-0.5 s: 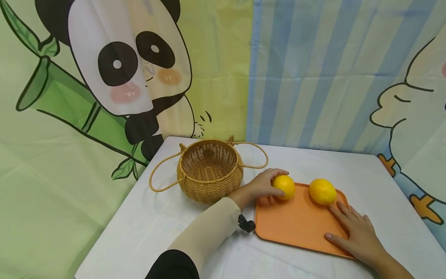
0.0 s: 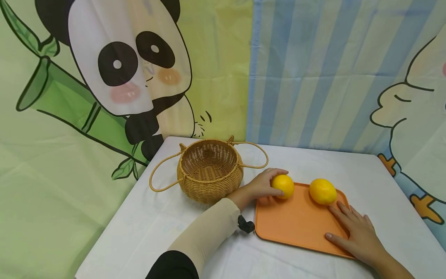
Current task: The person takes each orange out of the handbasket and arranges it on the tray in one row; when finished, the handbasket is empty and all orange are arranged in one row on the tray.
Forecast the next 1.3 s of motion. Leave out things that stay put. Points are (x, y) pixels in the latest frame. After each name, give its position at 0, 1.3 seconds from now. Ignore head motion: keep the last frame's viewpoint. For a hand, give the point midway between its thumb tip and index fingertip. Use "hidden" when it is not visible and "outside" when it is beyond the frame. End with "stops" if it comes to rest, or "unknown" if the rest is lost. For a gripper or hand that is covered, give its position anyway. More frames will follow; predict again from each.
right hand: (326, 219) (334, 214)

